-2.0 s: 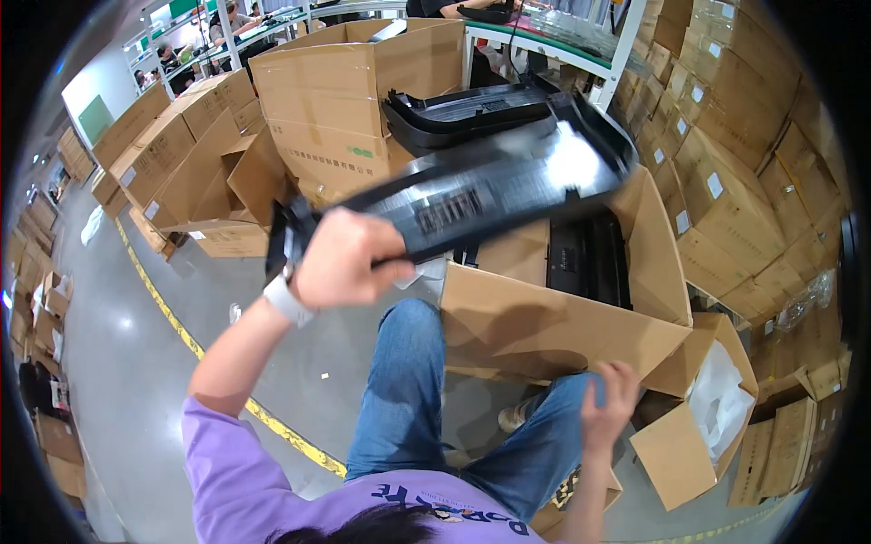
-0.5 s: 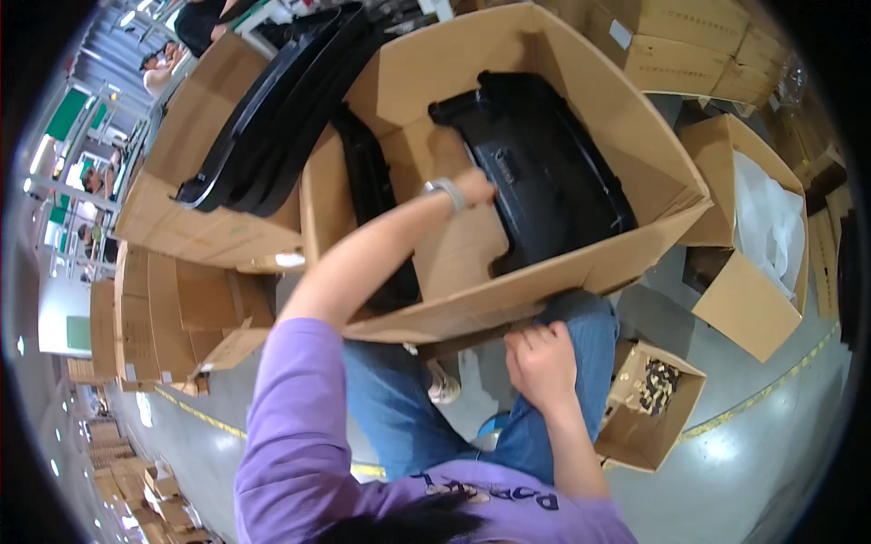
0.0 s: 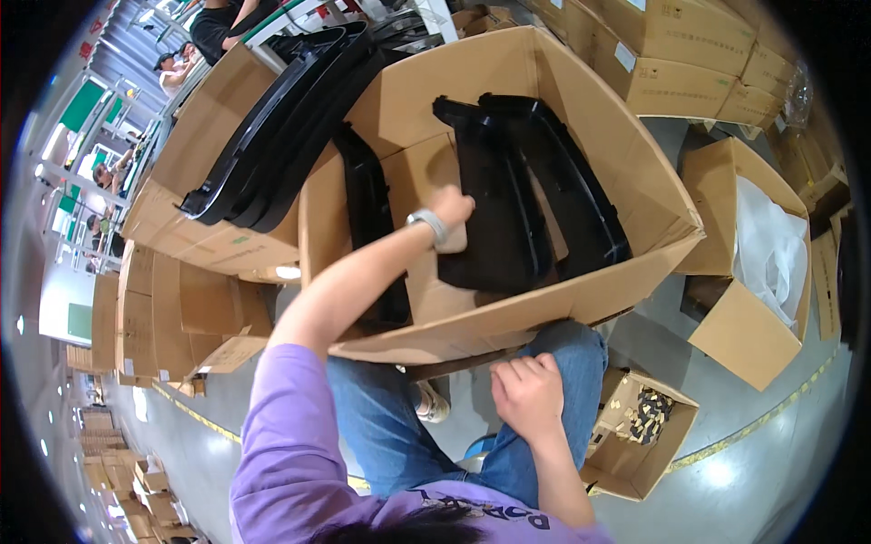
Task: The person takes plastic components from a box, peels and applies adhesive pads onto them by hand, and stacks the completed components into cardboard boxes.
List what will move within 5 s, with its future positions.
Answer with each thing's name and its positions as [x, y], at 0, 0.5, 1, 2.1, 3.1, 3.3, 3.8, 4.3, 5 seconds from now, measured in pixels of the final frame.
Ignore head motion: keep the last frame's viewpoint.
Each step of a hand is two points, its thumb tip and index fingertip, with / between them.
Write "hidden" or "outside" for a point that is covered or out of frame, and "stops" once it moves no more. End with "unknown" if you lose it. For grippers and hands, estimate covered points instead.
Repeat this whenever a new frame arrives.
black plastic panel: [493, 201] [507, 293] [479, 472] [493, 471] [427, 530] stops
small dark adhesive pad: hidden hidden hidden [663, 399] [453, 506] [462, 505] [459, 499] [506, 484] [503, 481]
left hand: [472, 204]/[466, 207] [419, 206]/[387, 211] [400, 439]/[387, 428] [423, 432]/[422, 427] [447, 515]/[442, 512] [455, 511]/[449, 509] [443, 504]/[442, 502] [390, 466]/[391, 466] [392, 462]/[397, 463]
right hand: [502, 376]/[502, 374] [564, 404]/[566, 404] [633, 432]/[633, 429] [668, 402]/[669, 396] [456, 514]/[453, 502] [466, 507]/[456, 499] [461, 509]/[457, 490] [511, 493]/[514, 493] [506, 489]/[508, 492]

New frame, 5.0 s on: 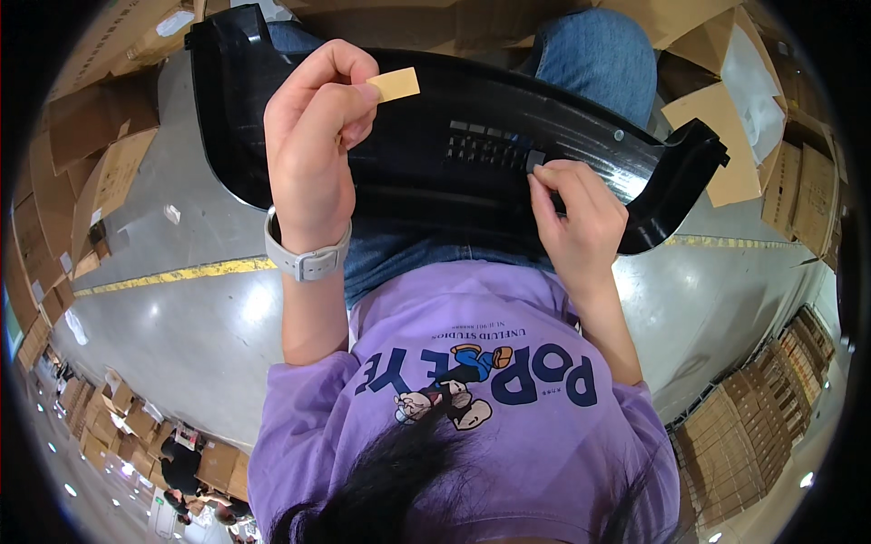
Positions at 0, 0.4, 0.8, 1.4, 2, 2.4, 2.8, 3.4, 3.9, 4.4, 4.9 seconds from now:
yellow backing paper: [393, 86] [388, 85] [375, 94] hidden hidden hidden hidden hidden hidden hidden hidden
left hand: [361, 93]/[371, 94] [356, 91]/[367, 92] [348, 97]/[352, 102] [352, 75]/[343, 108] [460, 220]/[442, 204] [123, 74]/[90, 117] unknown
right hand: [539, 177]/[548, 178] [538, 181]/[544, 183] [558, 193]/[556, 188] [556, 172]/[544, 158] [584, 233]/[578, 218] [691, 126]/[708, 118] [599, 100]/[600, 89] [607, 87]/[607, 77] [594, 71]/[598, 58] [631, 137]/[630, 134] [569, 121]/[578, 129]

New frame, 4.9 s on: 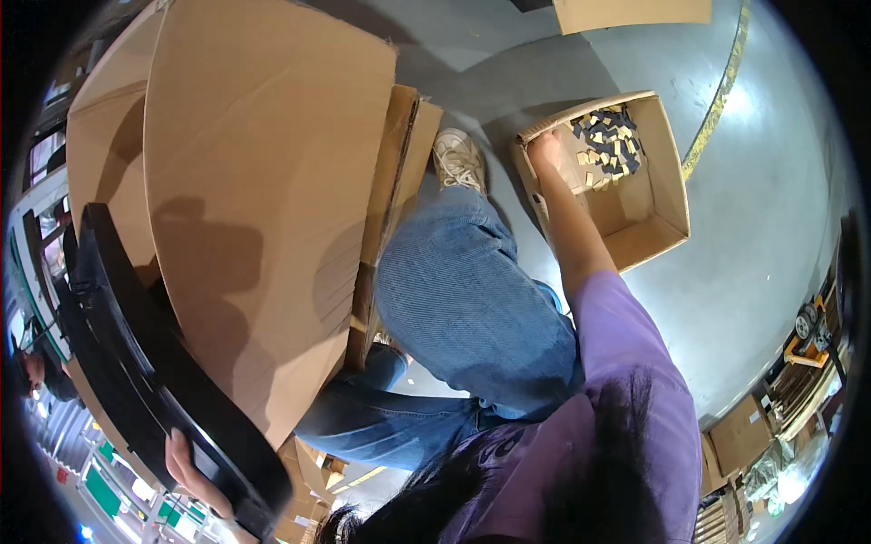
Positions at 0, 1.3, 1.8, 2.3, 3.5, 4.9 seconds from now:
black plastic panel: [163, 381] [476, 419] [446, 471] stops
small dark adhesive pad: hidden [694, 361] [329, 484] [352, 525] [396, 507] [400, 498]
left hand: [182, 441]/[169, 427] [385, 438]/[372, 446] [366, 485]/[357, 484] [356, 528]/[359, 517] [397, 507]/[392, 504] [405, 500]/[399, 494]
right hand: [533, 139]/[548, 131] [730, 364]/[712, 352] [336, 495]/[326, 479] [361, 523]/[348, 530] [412, 504]/[381, 512] [416, 497]/[387, 503]

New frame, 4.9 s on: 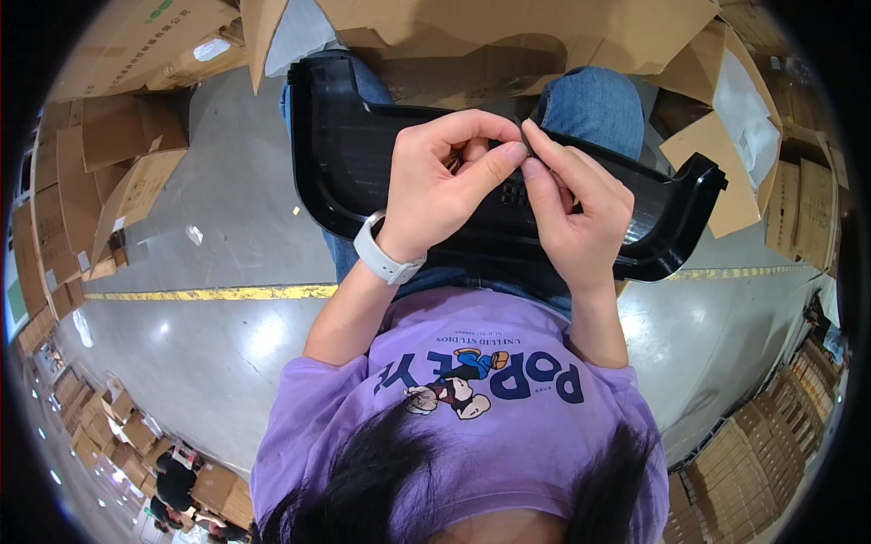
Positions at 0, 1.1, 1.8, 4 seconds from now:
small dark adhesive pad: [525, 141] [525, 165] [577, 204] [568, 210]
yellow backing paper: hidden [523, 165] [439, 149] [447, 147]
left hand: [520, 151]/[519, 140] [512, 170]/[506, 165] [408, 124]/[417, 149] [424, 122]/[427, 151]
right hand: [531, 161]/[529, 123] [528, 183]/[528, 153] [587, 222]/[590, 212] [577, 206]/[582, 200]

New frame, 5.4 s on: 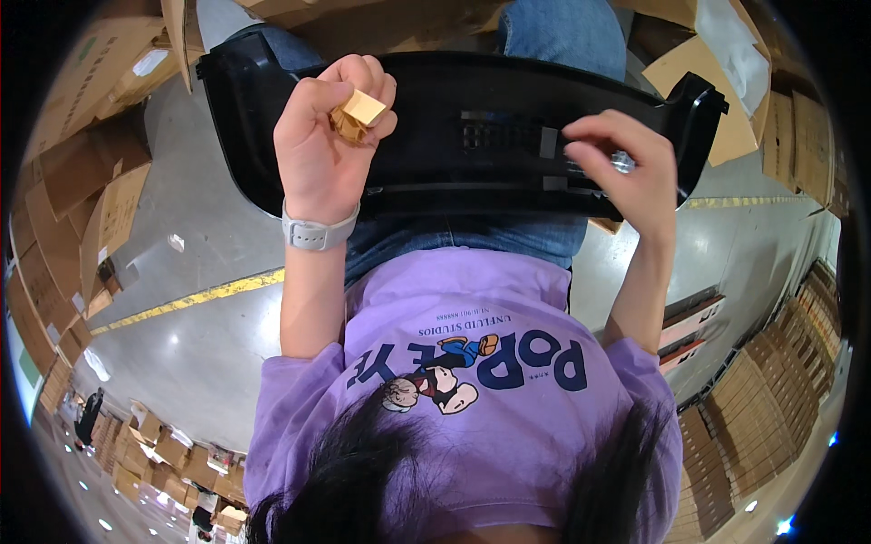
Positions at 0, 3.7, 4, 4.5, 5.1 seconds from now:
left hand: [339, 81]/[349, 108] outside outside [262, 535]/[272, 533] [141, 510]/[155, 527]
right hand: [572, 151]/[574, 124] [706, 531]/[709, 525] [725, 509]/[725, 509] [696, 460]/[678, 487] unknown

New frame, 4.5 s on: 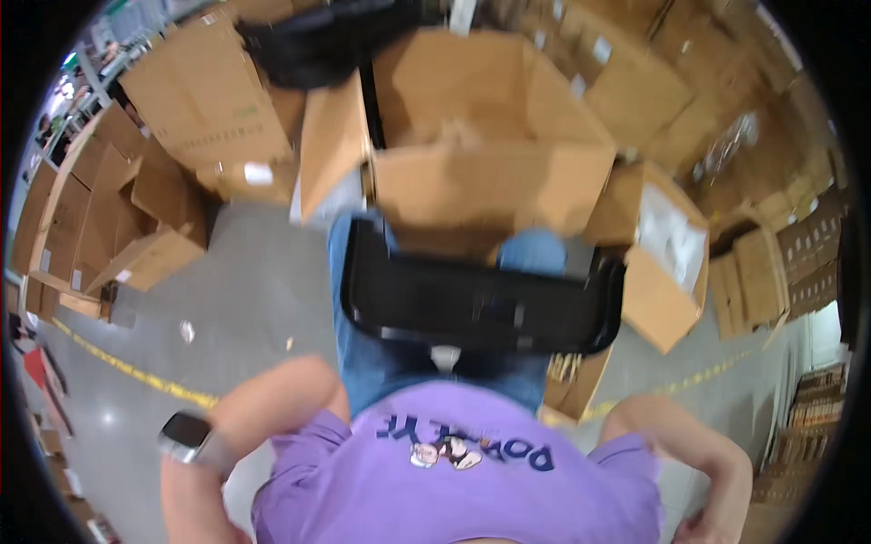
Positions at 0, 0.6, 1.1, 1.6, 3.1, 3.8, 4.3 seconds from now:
left hand: [176, 528]/[190, 535] [231, 325]/[240, 334] [240, 311]/[248, 318] [260, 296]/[268, 305] [240, 317]/[247, 326] [262, 270]/[270, 278] [226, 320]/[234, 328]
right hand: outside [621, 269]/[626, 222] [530, 295]/[520, 274] [511, 320]/[506, 297] [616, 236]/[637, 180] [642, 227]/[689, 152] [584, 235]/[639, 139]

